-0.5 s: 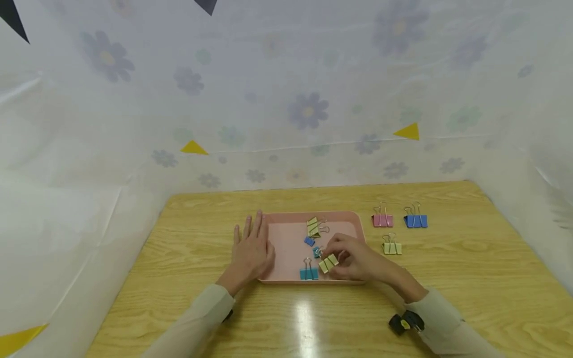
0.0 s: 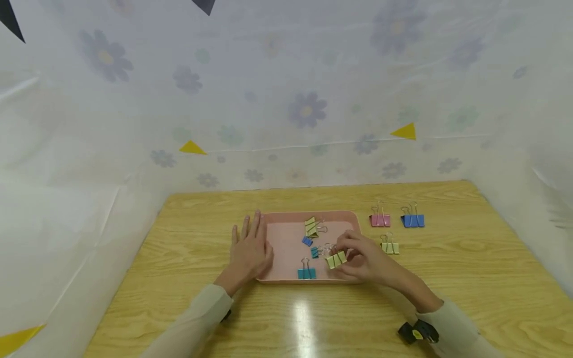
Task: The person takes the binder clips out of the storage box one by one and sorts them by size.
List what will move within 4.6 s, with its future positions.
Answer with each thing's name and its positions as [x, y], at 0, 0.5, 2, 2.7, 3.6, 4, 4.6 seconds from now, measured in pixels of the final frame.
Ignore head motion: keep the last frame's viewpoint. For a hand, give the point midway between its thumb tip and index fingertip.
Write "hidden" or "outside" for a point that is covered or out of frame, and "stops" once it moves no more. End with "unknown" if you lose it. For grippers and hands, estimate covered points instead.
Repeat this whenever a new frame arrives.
medium yellow binder clip: [337, 260] [355, 256] [423, 242] [425, 243] [426, 248] stops
right hand: [336, 263] [356, 258] [423, 246] [429, 246] [427, 250] [431, 239] [407, 231]

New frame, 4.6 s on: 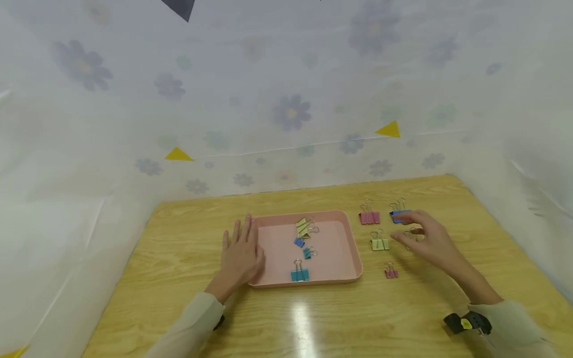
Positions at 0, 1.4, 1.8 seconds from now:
right hand: [396, 227] [322, 219] [311, 225]

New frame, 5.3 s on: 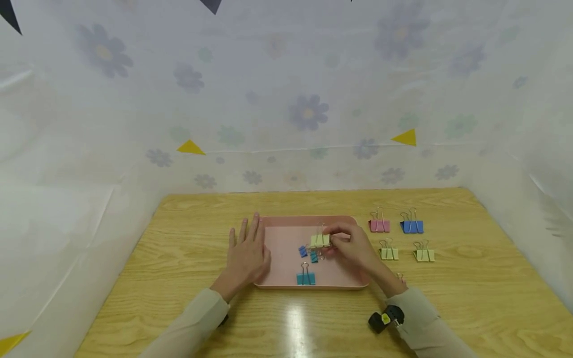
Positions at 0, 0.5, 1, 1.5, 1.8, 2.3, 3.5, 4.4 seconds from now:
large yellow binder clip: [320, 240] [324, 236] [328, 236] [339, 239] [348, 239] [361, 235] [400, 216] [435, 210]
right hand: [331, 236] [334, 236] [336, 238] [347, 241] [356, 241] [369, 238] [409, 218] [444, 210]

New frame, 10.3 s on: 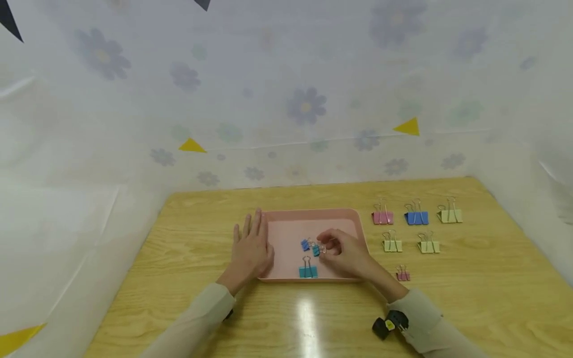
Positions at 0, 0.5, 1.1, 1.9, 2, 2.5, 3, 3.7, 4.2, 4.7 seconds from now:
small teal binder clip: [316, 251] [317, 253] [317, 252] [322, 249] [323, 248] [338, 251] [347, 257] [363, 260] [386, 260] [413, 265]
right hand: [323, 249] [319, 254] [320, 252] [326, 251] [326, 251] [342, 252] [349, 256] [364, 260] [390, 260] [417, 266]

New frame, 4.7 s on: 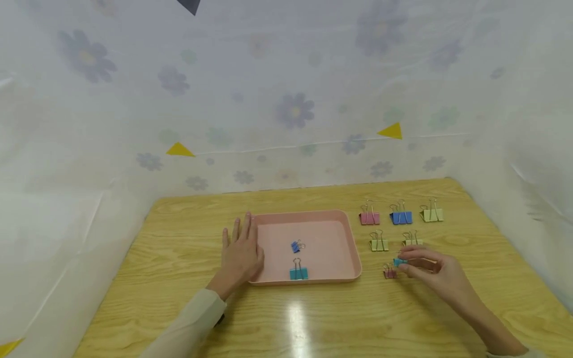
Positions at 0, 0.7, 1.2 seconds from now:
small teal binder clip: [399, 263] [421, 268] [421, 274]
right hand: [403, 263] [427, 267] [426, 270]

